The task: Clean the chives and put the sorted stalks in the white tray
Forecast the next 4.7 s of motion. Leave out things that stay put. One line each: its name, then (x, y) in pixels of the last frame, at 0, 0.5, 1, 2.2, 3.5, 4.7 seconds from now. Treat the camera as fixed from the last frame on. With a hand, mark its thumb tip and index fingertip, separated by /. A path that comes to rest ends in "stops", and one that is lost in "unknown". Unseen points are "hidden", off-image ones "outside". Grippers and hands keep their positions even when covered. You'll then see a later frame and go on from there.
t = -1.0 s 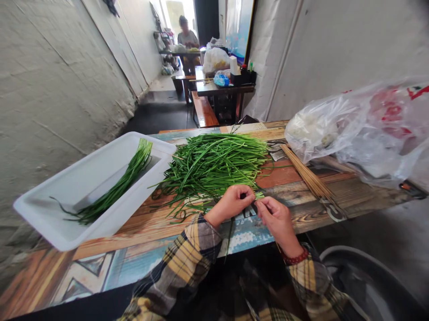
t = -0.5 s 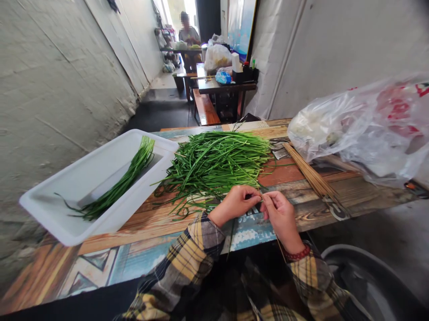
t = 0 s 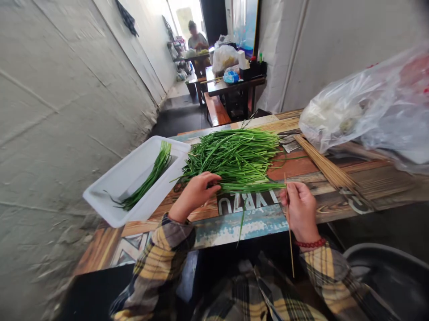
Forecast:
small bunch of green chives: (249, 186) (254, 199) (249, 209) (254, 203) stops
thin bamboo skewer: (290, 227) (296, 234) (293, 237) (289, 232) (283, 231) (283, 231)
left hand: (219, 186)/(222, 181) (233, 223)/(232, 221) (189, 192)/(191, 193) (254, 179)/(257, 181) (256, 182)/(256, 184) (257, 183)/(258, 186)
right hand: (289, 183)/(288, 187) (290, 186)/(287, 189) (272, 195)/(270, 200) (270, 191)/(265, 189) (262, 190)/(258, 183) (263, 190)/(260, 183)

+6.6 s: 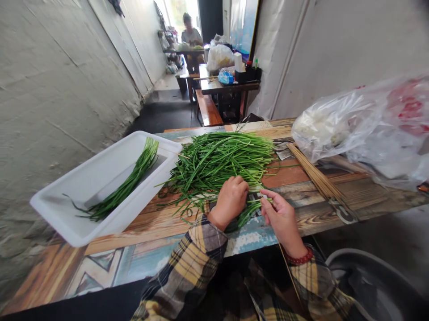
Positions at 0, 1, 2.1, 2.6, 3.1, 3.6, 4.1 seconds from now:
left hand: (247, 190)/(248, 195) (251, 192)/(255, 193) (251, 191)/(256, 192) (251, 192)/(258, 193) (251, 192)/(255, 194) (253, 194)/(259, 197) (248, 192)/(256, 193)

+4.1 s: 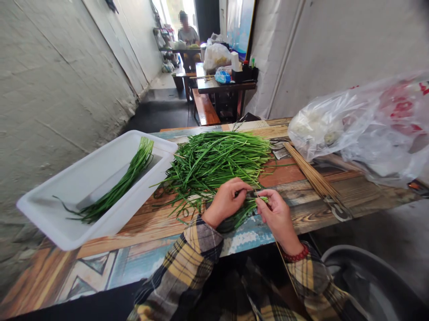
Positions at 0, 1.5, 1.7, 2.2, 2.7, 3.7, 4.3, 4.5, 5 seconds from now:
left hand: (244, 191)/(252, 193) (244, 189)/(248, 188) (248, 190)/(251, 191) (250, 191)/(254, 190) (250, 192)/(255, 192) (251, 196)/(256, 197) (234, 181)/(238, 181) (235, 185)/(237, 185) (225, 179)/(224, 179)
right hand: (257, 199)/(259, 196) (258, 199)/(255, 193) (257, 199)/(254, 193) (258, 200)/(253, 192) (258, 200)/(253, 193) (258, 198)/(261, 192) (258, 199)/(257, 196) (255, 204)/(254, 200) (253, 205)/(251, 202)

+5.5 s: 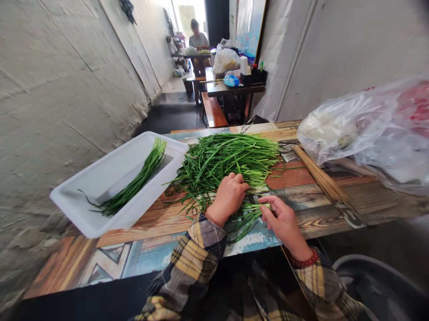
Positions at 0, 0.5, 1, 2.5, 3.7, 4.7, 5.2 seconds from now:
left hand: (246, 192)/(246, 194) (249, 189)/(255, 188) (257, 192)/(261, 192) (256, 192)/(258, 193) (258, 194)/(261, 196) stops
right hand: (261, 206)/(259, 203) (265, 201)/(261, 195) (266, 203)/(262, 196) (293, 192)/(293, 179) (265, 203)/(262, 197) stops

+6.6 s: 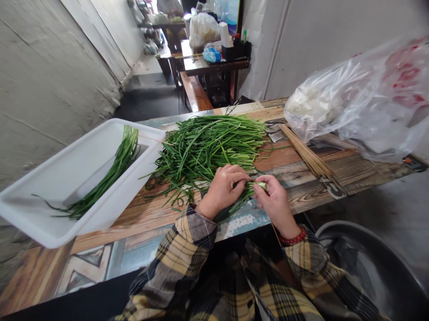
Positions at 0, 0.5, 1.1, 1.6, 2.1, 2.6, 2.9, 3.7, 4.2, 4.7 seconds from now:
left hand: (244, 180)/(251, 183) (238, 182)/(239, 182) (243, 180)/(247, 182) (246, 179)/(249, 182) (247, 180)/(251, 183) (247, 182)/(252, 185) (248, 186)/(254, 189) (228, 174)/(230, 174) (231, 171)/(230, 174) (243, 179)/(247, 175)
right hand: (254, 185)/(257, 183) (249, 193)/(251, 191) (253, 187)/(251, 184) (252, 187)/(249, 182) (253, 187)/(249, 182) (254, 187)/(255, 174) (254, 186)/(257, 182) (249, 194)/(252, 195) (249, 193)/(252, 191) (253, 187)/(250, 181)

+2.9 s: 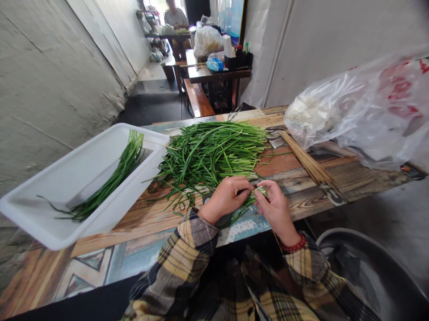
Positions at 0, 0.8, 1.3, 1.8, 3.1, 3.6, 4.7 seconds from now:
left hand: (250, 190)/(255, 194) (230, 178)/(231, 178) (233, 175)/(232, 179) (244, 184)/(249, 180) (248, 185)/(253, 184) (248, 187)/(253, 187) (232, 172)/(237, 171)
right hand: (255, 191)/(258, 187) (250, 199)/(254, 199) (251, 198)/(253, 196) (254, 192)/(251, 186) (255, 191)/(252, 187) (255, 191)/(256, 182) (254, 193)/(258, 192)

